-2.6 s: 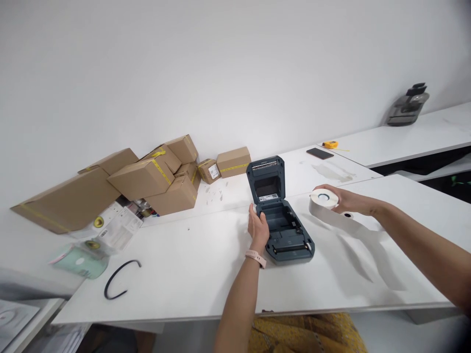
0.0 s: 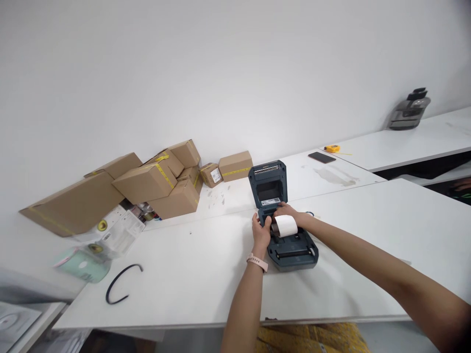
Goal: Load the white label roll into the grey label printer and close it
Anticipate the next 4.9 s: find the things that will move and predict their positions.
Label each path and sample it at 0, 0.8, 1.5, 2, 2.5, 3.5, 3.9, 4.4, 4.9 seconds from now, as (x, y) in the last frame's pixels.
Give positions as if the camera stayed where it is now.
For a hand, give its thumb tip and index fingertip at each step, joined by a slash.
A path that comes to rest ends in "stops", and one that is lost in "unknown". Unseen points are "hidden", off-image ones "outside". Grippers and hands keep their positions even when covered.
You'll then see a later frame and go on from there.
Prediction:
left hand: (269, 217)/(257, 213) (269, 217)/(261, 213) (270, 217)/(262, 213) (272, 240)/(274, 233) (273, 244)/(279, 238) (293, 269)/(296, 233) (290, 250)/(299, 241) (291, 254)/(300, 249) (294, 255)/(301, 249)
right hand: (273, 223)/(271, 218) (273, 223)/(271, 219) (296, 229)/(281, 227) (291, 242)/(284, 246) (301, 246)/(286, 248) (305, 241)/(296, 234) (295, 220)/(291, 212) (285, 215)/(284, 210) (284, 214)/(283, 210)

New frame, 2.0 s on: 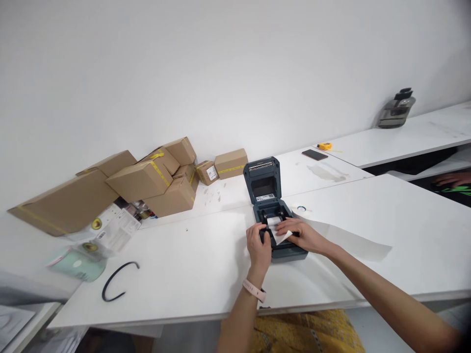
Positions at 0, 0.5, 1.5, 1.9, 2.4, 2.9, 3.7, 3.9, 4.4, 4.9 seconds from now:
left hand: (265, 233)/(267, 226) (267, 237)/(272, 231) (285, 260)/(288, 226) (283, 242)/(291, 233) (284, 246)/(292, 241) (286, 246)/(293, 241) (289, 248)/(295, 243) (287, 250)/(292, 245) (286, 255)/(294, 247) (290, 256)/(296, 250)
right hand: (283, 235)/(277, 239) (293, 238)/(279, 240) (296, 233)/(288, 228) (288, 214)/(284, 206) (278, 210)/(278, 205) stops

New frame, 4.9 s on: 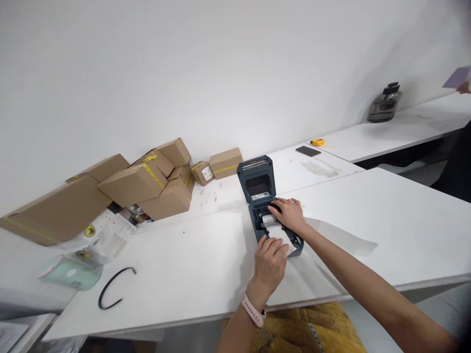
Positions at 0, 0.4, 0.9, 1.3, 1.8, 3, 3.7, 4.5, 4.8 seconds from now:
grey label printer: (266, 209) (267, 209) (270, 214) (274, 222) stops
left hand: (284, 253)/(290, 247) (287, 257)/(294, 256) stops
right hand: (269, 207)/(271, 205) (275, 172)/(277, 163) (276, 174)/(268, 173) (297, 238)/(288, 224) (294, 228)/(293, 222) (297, 232)/(287, 228) (297, 232)/(288, 228) (282, 235)/(276, 227) (282, 237)/(277, 225)

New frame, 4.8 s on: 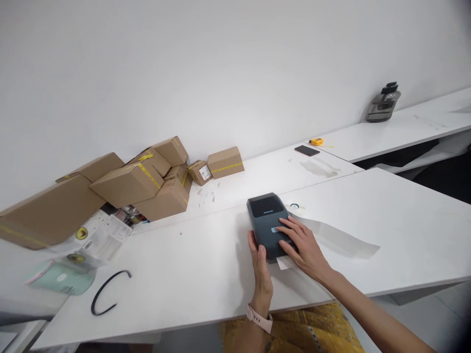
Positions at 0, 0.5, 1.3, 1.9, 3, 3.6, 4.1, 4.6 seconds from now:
grey label printer: (272, 227) (272, 224) (267, 212) stops
narrow white label roll: hidden hidden (268, 223) (268, 222) hidden (320, 202) stops
left hand: (259, 247)/(249, 234) (260, 249)/(252, 234) (255, 215)/(249, 211) (258, 214)/(248, 207) (253, 214)/(245, 205) stops
right hand: (282, 241)/(277, 229) (282, 232)/(278, 214) (253, 151)/(256, 149) (267, 219)/(266, 219) unknown

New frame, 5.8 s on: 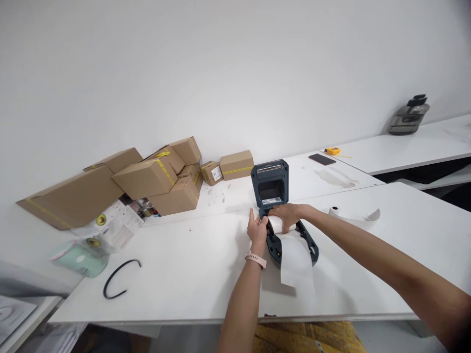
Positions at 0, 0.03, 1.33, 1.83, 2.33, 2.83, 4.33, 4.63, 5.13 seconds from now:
grey label printer: (280, 213) (280, 213) (280, 213) (281, 213) (281, 213) (281, 213) (287, 231) stops
left hand: (265, 218)/(251, 209) (265, 218)/(251, 209) (265, 224)/(255, 215) (283, 274)/(298, 264) (294, 276)/(306, 274) (298, 281)/(308, 283) (279, 244)/(260, 232) (285, 239)/(273, 228) (286, 259)/(271, 248)
right hand: (286, 234)/(270, 219) (286, 234)/(270, 219) (284, 222)/(272, 213) (325, 268)/(294, 244) (323, 275)/(294, 260) (308, 182)/(298, 173) (306, 236)/(306, 226) (305, 234)/(304, 224) (310, 235)/(310, 222)

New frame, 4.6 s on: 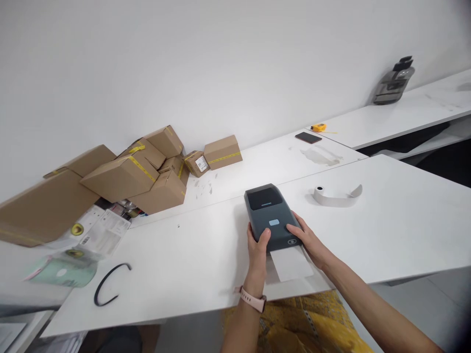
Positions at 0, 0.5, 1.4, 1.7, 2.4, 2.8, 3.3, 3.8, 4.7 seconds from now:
left hand: (267, 230)/(257, 219) (269, 251)/(256, 240) (298, 273)/(305, 291) (251, 259)/(263, 263) (273, 254)/(253, 234) (276, 255)/(252, 233) (268, 251)/(251, 233) (253, 240)/(250, 228) (256, 244)/(249, 229)
right hand: (289, 223)/(288, 211) (293, 223)/(294, 209) (294, 231)/(284, 220) (284, 236)/(275, 225) (286, 237)/(282, 216) (282, 249)/(281, 220) (302, 231)/(296, 215) (302, 229)/(294, 215) (299, 233)/(296, 216)

